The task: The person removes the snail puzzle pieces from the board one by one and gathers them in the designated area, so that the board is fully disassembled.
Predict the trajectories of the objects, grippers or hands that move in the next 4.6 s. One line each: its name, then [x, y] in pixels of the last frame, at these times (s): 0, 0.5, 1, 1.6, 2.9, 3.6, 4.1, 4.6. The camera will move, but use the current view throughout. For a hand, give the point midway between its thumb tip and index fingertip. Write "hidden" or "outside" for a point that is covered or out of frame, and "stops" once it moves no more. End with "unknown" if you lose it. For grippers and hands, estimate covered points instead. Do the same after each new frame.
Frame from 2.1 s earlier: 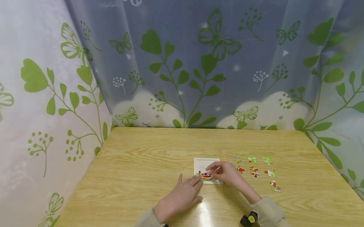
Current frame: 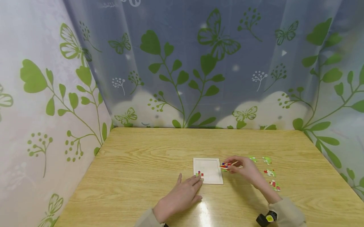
red, purple and white striped puzzle piece: [226, 167] [241, 168] [253, 169] [256, 182] [258, 184] stops
right hand: [223, 162] [237, 163] [249, 165] [252, 177] [249, 166] [228, 155] [209, 162] [200, 167]

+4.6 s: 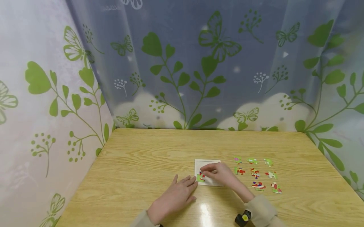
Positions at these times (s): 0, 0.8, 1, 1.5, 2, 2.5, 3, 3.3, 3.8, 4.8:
green corner puzzle piece with red patch: [201, 177] [200, 177] [200, 177] [199, 178] [202, 175] [208, 167] [213, 165] [217, 166] [230, 168] [239, 179]
right hand: [201, 168] [200, 168] [200, 168] [199, 172] [200, 169] [206, 161] [210, 158] [214, 160] [226, 161] [235, 172]

